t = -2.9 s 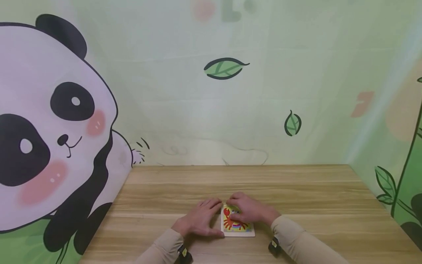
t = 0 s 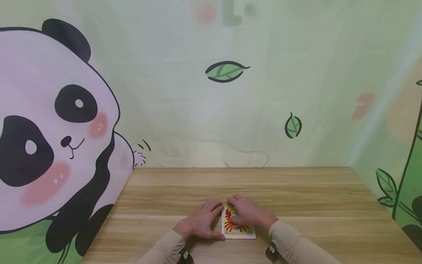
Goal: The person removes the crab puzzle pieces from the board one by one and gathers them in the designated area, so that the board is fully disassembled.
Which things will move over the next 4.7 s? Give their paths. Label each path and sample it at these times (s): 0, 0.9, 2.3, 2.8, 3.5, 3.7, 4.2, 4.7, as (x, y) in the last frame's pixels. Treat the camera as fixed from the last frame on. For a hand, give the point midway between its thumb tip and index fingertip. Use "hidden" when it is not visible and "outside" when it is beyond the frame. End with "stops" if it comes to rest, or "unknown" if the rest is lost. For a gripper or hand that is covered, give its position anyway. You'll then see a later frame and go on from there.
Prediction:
puzzle piece with crab's left claw: (228, 213) (229, 211) (235, 205) (241, 202) (250, 201) (253, 201) (258, 201) (263, 204)
right hand: (225, 207) (223, 206) (229, 201) (234, 198) (243, 197) (245, 197) (251, 197) (255, 199)

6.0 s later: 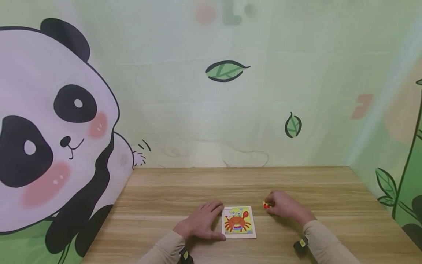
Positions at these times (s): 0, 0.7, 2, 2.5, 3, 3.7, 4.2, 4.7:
right hand: (259, 202) (259, 200) (240, 200) (236, 201) (233, 203) stops

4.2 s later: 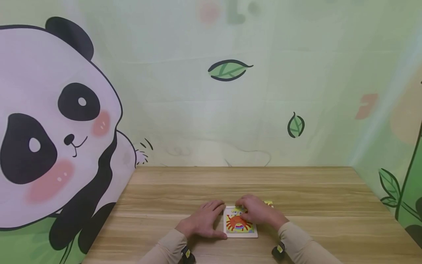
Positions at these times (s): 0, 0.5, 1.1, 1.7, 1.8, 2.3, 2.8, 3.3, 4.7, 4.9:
puzzle piece with crab's eyes: (237, 211) (237, 211) (238, 210) (238, 211) (238, 211) (238, 210) (238, 210) (239, 209) (254, 200) (258, 200)
right hand: (233, 204) (233, 204) (233, 205) (231, 204) (231, 204) (232, 204) (232, 203) (233, 202) (248, 195) (252, 195)

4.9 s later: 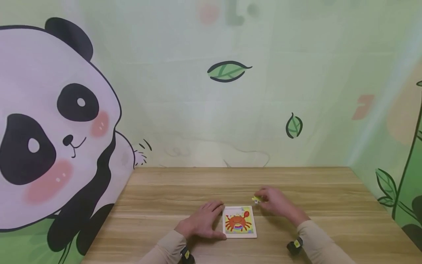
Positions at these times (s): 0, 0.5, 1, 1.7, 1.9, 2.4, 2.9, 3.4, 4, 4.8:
puzzle piece with crab's eyes: (256, 200) (264, 200) (270, 202) (277, 205) (279, 205) (280, 206) (280, 207) (280, 207) (280, 207) hidden
right hand: (251, 195) (258, 195) (265, 196) (271, 198) (273, 199) (274, 200) (274, 201) (274, 201) (274, 201) (268, 197)

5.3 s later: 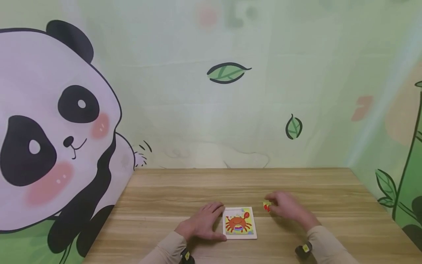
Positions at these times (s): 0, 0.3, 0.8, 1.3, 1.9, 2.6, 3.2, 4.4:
right hand: (261, 198) (256, 198) (248, 200) (244, 202) (240, 204) stops

